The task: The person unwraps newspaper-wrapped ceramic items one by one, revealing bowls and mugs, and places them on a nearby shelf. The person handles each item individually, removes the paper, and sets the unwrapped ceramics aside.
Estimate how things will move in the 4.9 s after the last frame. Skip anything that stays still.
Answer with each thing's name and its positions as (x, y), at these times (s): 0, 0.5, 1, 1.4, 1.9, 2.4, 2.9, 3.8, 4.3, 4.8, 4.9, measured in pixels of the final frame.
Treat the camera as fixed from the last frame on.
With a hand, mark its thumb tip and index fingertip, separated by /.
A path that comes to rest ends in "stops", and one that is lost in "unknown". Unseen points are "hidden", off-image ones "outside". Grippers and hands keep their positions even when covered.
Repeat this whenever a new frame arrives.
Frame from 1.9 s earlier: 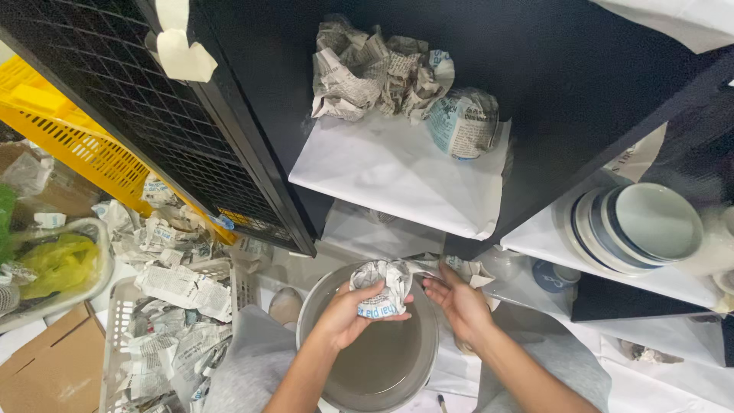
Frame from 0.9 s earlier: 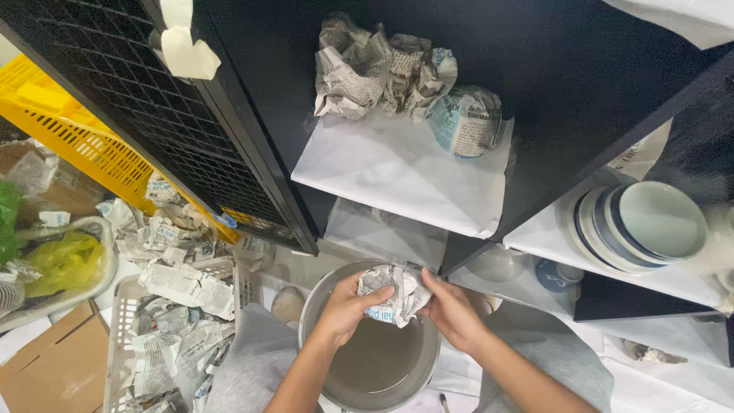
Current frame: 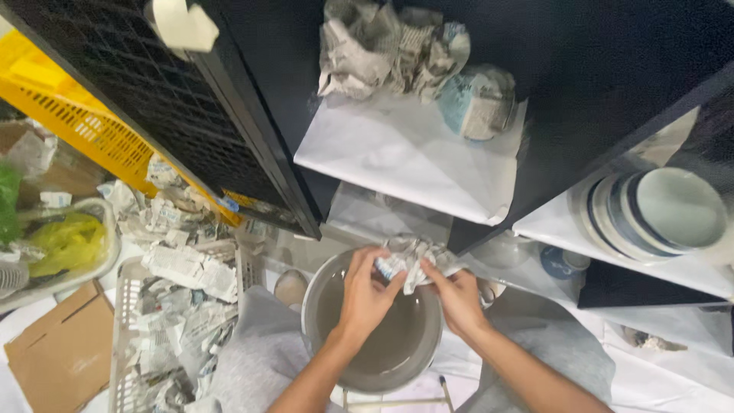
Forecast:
newspaper sheet with blue headlines: (413, 260) (417, 263) (406, 274) (402, 274) (402, 273) (391, 271) (400, 297) (425, 289) (418, 294) (432, 283) (432, 284)
left hand: (404, 275)/(389, 252) (402, 273)/(397, 263) (392, 273)/(397, 252) (391, 280)/(393, 249) (392, 279)/(396, 247) (378, 261)/(387, 253) (375, 255)/(376, 244) (403, 295)/(415, 274) (408, 296)/(418, 278) (426, 313)/(427, 287) (427, 317)/(425, 288)
right hand: (427, 265)/(421, 260) (429, 264)/(424, 254) (426, 263)/(417, 263) (432, 260)/(423, 268) (432, 268)/(433, 271) (423, 297)/(416, 270) (432, 316)/(412, 307) (429, 273)/(445, 226) (415, 275)/(408, 276) (439, 250)/(435, 249) (440, 249)/(438, 247)

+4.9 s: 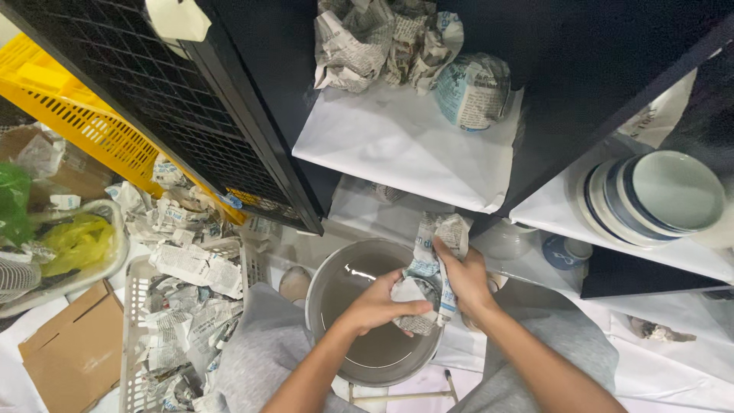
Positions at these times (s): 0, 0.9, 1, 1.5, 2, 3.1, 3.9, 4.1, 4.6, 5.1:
small white ceramic dish: hidden hidden hidden hidden hidden hidden (417, 266) (413, 284) (411, 314) (397, 292)
newspaper sheet with blue headlines: (431, 275) (430, 264) (430, 264) (425, 261) (424, 252) (419, 247) (434, 245) (425, 251) (408, 264) (382, 254)
left hand: (426, 307)/(425, 279) (419, 299)/(420, 277) (416, 308)/(421, 281) (405, 289)/(407, 260) (400, 285)/(402, 247) (395, 269)/(393, 268) (387, 301)/(379, 235) (390, 305)/(383, 237) (408, 281)/(415, 272) (390, 260)/(397, 256)
right hand: (439, 241)/(437, 239) (428, 256)/(420, 256) (429, 252)/(422, 253) (431, 248)/(432, 244) (431, 255)/(429, 247) (422, 269)/(424, 254) (434, 258)/(434, 247) (427, 272)/(426, 259) (412, 296)/(412, 270) (404, 289)/(425, 252)

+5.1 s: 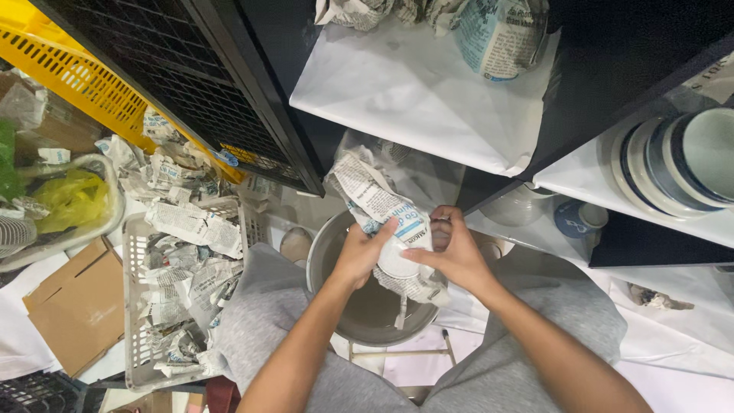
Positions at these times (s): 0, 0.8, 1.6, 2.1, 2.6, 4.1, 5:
small white ceramic dish: (400, 257) (415, 257) (438, 275) (539, 256) outside (714, 150) (714, 150)
newspaper sheet with blue headlines: (385, 218) (388, 218) (410, 237) (434, 272) (438, 276) (438, 261) (395, 225)
left hand: (394, 224)/(401, 220) (392, 219)/(407, 221) (412, 237)/(428, 240) (434, 261)/(436, 259) (440, 276)/(444, 275) (440, 273)/(445, 270) (395, 230)/(403, 228)
right hand: (409, 255)/(431, 217) (429, 255)/(431, 227) (463, 269)/(458, 257) (590, 269)/(591, 242) outside (713, 197)/(718, 194) (415, 249)/(422, 233)

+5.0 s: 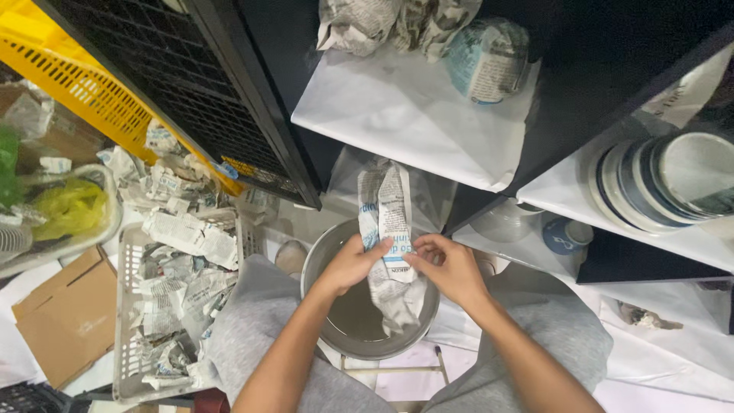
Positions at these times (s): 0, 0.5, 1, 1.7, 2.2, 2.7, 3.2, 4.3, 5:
newspaper sheet with blue headlines: (390, 239) (383, 233) (380, 244) (374, 245) (364, 256) (380, 243) (397, 264) (415, 246) (419, 256)
left hand: (390, 243)/(398, 241) (377, 228)/(389, 228) (383, 242)/(383, 227) (374, 242)/(373, 220) (349, 209)/(354, 206) (380, 242)/(381, 223) (378, 246)/(392, 231) (381, 269)/(399, 239) (408, 275)/(419, 244)
right hand: (409, 262)/(416, 247) (403, 264)/(407, 256) (394, 292)/(407, 273) (402, 291)/(405, 285) (395, 311)/(395, 297) (402, 303)/(398, 283) (410, 286)/(405, 283) (440, 250)/(436, 243) (448, 233)/(435, 236)

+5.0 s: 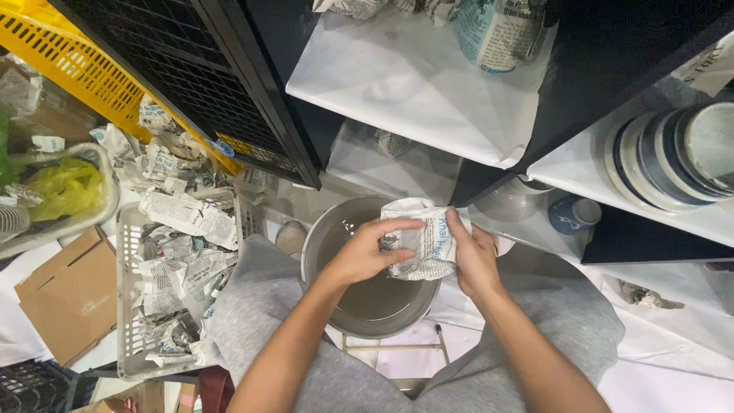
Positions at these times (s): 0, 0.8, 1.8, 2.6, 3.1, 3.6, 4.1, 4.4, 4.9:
newspaper sheet with blue headlines: (422, 239) (426, 215) (363, 240) (202, 318) (198, 249) (217, 234) hidden hidden hidden
left hand: (412, 257)/(422, 226) (412, 242)/(416, 208) (364, 231)/(368, 218) (205, 325)/(211, 315) (201, 260)/(184, 245) (232, 238)/(227, 231) (201, 229)/(190, 222) (231, 199)/(232, 193) (431, 178)/(429, 165)
right hand: (452, 214)/(439, 218) (423, 237)/(430, 215) (373, 254)/(370, 237) (232, 344)/(220, 327) (215, 360)/(198, 361) (219, 352)/(201, 351) (239, 349)/(223, 324) (355, 280)/(346, 263) (418, 243)/(416, 226)

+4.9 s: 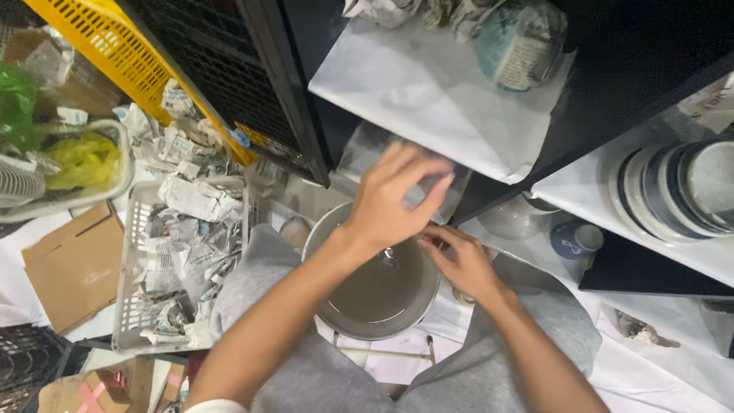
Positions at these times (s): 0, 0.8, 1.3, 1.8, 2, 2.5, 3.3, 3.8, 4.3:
newspaper wrapping with blue patch: (521, 44) (545, 39) (468, 136) (415, 239) (424, 240) (415, 244) (422, 242) (419, 236) (417, 244)
left hand: (443, 182)/(441, 169) (573, 87)/outside (471, 177)/(441, 106) (390, 222)/(426, 233) (398, 220)/(433, 237) (406, 225)/(416, 216) (395, 221)/(428, 227) (389, 216)/(414, 217) (389, 214)/(409, 215)
right hand: (423, 245)/(422, 228) (427, 250)/(422, 233) (426, 250)/(422, 228) (428, 245)/(438, 207) (437, 232)/(438, 214) (419, 253)/(418, 235) (465, 209)/(462, 205) (431, 238)/(435, 226) (434, 247)/(436, 229)

